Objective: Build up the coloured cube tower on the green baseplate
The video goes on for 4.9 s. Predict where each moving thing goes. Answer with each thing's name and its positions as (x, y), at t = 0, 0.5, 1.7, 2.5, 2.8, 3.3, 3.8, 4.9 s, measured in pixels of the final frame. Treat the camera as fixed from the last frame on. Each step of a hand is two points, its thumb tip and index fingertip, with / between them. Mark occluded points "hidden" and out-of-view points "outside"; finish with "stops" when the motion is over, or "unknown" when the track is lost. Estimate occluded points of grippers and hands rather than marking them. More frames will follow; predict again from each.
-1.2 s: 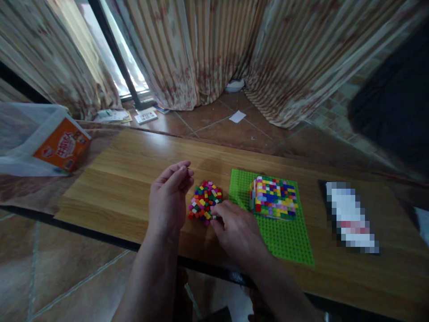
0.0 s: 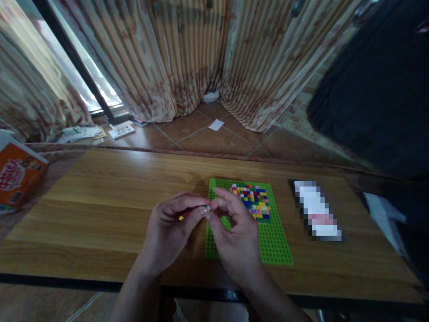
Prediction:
small white brick: (208, 208) (217, 203) (240, 211) (236, 209) (235, 209) (235, 209) (235, 209) hidden
small green brick: hidden (207, 201) (225, 212) (230, 215) (229, 215) (229, 216) (229, 216) (227, 212)
left hand: (211, 211)/(212, 206) (213, 206)/(209, 200) (224, 214)/(231, 211) (231, 221)/(242, 209) (230, 220)/(242, 209) (231, 221)/(241, 210) (231, 221)/(242, 211) (226, 216)/(232, 198)
right hand: (210, 212)/(213, 191) (220, 207)/(208, 199) (242, 213)/(234, 210) (240, 212)/(237, 218) (241, 212)/(236, 219) (240, 213)/(236, 222) (240, 212)/(233, 218) (237, 217)/(226, 211)

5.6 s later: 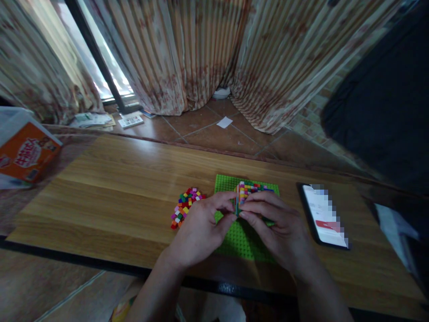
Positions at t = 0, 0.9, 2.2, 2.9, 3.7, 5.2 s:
small green brick: (236, 210) (246, 214) stops
small green brick: hidden hidden (215, 200) (227, 203) (231, 205) (259, 208)
left hand: (233, 214)/(241, 198) (184, 202)/(188, 199) (217, 202)/(221, 194) (230, 208)/(232, 196) (235, 212)/(235, 201) (203, 194)/(199, 188)
right hand: (245, 214)/(239, 212) (249, 207)/(249, 208) (259, 202)/(252, 200) (231, 213)/(224, 204) (235, 214)/(226, 211) (264, 209)/(261, 206)

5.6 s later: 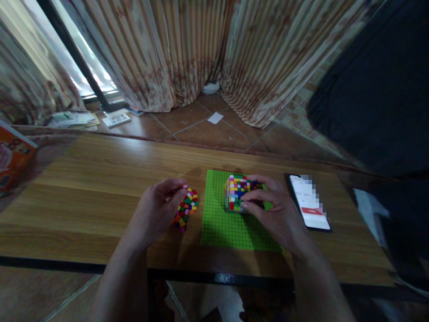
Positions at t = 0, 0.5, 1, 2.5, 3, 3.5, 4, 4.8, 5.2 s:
small green brick: hidden hidden hidden hidden (204, 203) (210, 209) (213, 207) (243, 195) (246, 199)
left hand: (190, 191)/(190, 189) (189, 192)/(191, 192) (183, 191)/(186, 189) (179, 195)/(182, 194) (209, 207)/(210, 189) (212, 213)/(218, 190) (215, 210)/(218, 193) (205, 199)/(205, 187) (197, 190)/(195, 180)
right hand: (243, 202)/(241, 202) (245, 199)/(242, 202) (244, 200)/(242, 203) (252, 191)/(249, 190) (223, 208)/(214, 203) (216, 212)/(209, 209) (217, 210)/(211, 209) (248, 197)/(243, 194) (248, 201)/(248, 199)

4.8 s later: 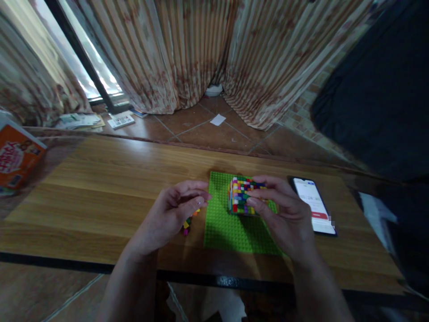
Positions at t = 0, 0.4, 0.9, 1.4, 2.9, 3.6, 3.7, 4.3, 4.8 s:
small green brick: (247, 197) (249, 201) (249, 203) (247, 203) (244, 205) (244, 205) (244, 205) hidden hidden
small blue brick: hidden hidden hidden hidden hidden hidden hidden (208, 208) (237, 202)
left hand: (209, 201)/(209, 189) (201, 192)/(199, 182) (201, 191)/(197, 182) (202, 190)/(199, 183) (178, 204)/(181, 204) (178, 203)/(181, 210) (179, 201)/(182, 207) (210, 206)/(209, 210) (206, 202)/(207, 205)
right hand: (251, 200)/(247, 196) (252, 204)/(251, 201) (249, 203)/(250, 201) (249, 202)/(249, 204) (261, 192)/(259, 188) (259, 192)/(256, 190) (260, 192)/(257, 189) (219, 216)/(207, 213) (244, 205)/(236, 201)

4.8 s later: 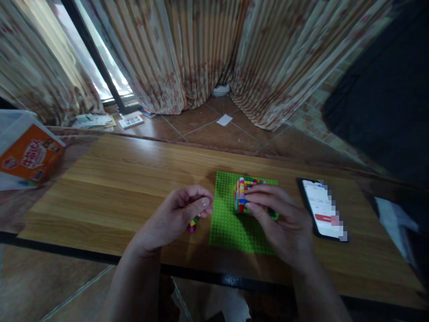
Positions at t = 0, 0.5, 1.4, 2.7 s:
small blue brick: (244, 201) (262, 206) (259, 205) hidden
left hand: (214, 201)/(214, 203) (189, 188)/(190, 188) (191, 194)/(198, 190) (247, 205)/(247, 197)
right hand: (251, 205)/(243, 200) (265, 206)/(263, 203) (262, 203)/(260, 205) (285, 186)/(275, 188)

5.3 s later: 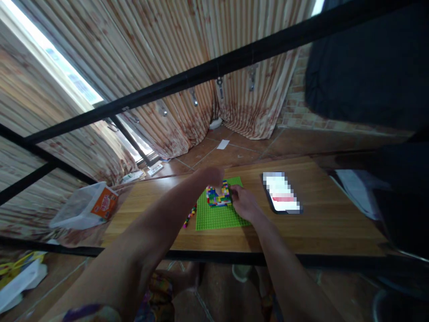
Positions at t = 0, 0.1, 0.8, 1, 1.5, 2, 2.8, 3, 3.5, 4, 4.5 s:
right hand: (234, 196)/(228, 189) (233, 198)/(228, 190) (233, 201)/(227, 193) (235, 202)/(229, 193) (238, 203)/(231, 196) (242, 204)/(236, 197) stops

